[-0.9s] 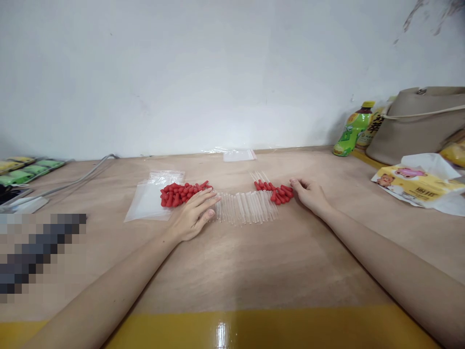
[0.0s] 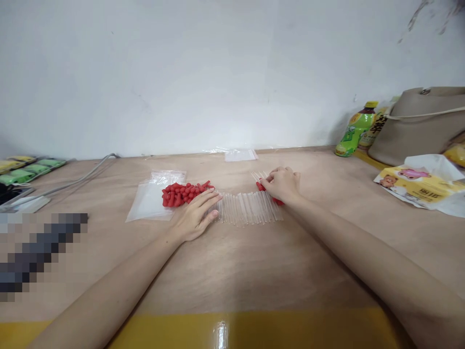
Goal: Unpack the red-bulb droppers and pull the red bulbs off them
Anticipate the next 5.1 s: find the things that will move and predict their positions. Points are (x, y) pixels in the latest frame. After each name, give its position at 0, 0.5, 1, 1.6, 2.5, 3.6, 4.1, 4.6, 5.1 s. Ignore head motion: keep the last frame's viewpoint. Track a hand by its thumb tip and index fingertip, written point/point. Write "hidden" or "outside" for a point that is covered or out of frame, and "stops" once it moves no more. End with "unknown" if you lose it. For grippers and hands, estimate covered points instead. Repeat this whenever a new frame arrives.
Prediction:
red rubber bulb: (268, 180) (257, 220) (251, 223) (251, 229) (277, 198) (286, 189) hidden hidden hidden
clear dropper tube: (263, 174) (242, 220) (242, 221) (242, 227) (225, 204) hidden hidden hidden hidden
red rubber bulb: (272, 187) (272, 187) (272, 187) (272, 187) (272, 187) (272, 187) (272, 187) (271, 186) (269, 172)
clear dropper tube: (265, 177) (265, 177) (265, 177) (265, 177) (265, 177) (265, 177) (265, 177) (263, 176) (259, 161)
left hand: (216, 212)/(222, 197) (237, 224)/(246, 208) (239, 223)/(244, 216) (237, 232)/(243, 229) (217, 210)/(223, 207) (230, 217)/(236, 203) (230, 221)/(235, 210) (226, 214)/(225, 193) (224, 211)/(226, 194)
right hand: (262, 178)/(266, 185) (263, 220)/(262, 218) (249, 230)/(244, 214) (253, 231)/(247, 226) (280, 203)/(274, 197) (289, 185)/(290, 186) (284, 179)/(286, 180) (266, 186)/(272, 187) (268, 171)/(270, 174)

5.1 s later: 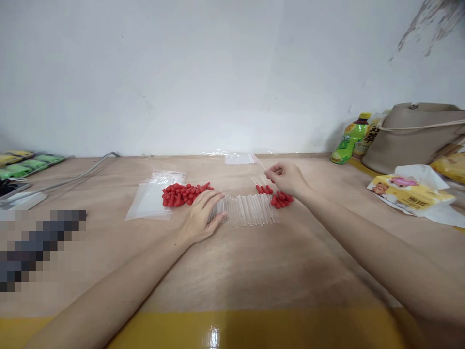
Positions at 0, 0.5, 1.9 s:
red rubber bulb: (269, 175) hidden (272, 210)
clear dropper tube: (260, 165) (246, 222) (233, 211)
left hand: (223, 213)/(226, 196) (238, 224)/(245, 214) (220, 215)/(226, 211)
right hand: (267, 175)/(268, 177) (257, 221)/(252, 219) (275, 210)/(270, 205)

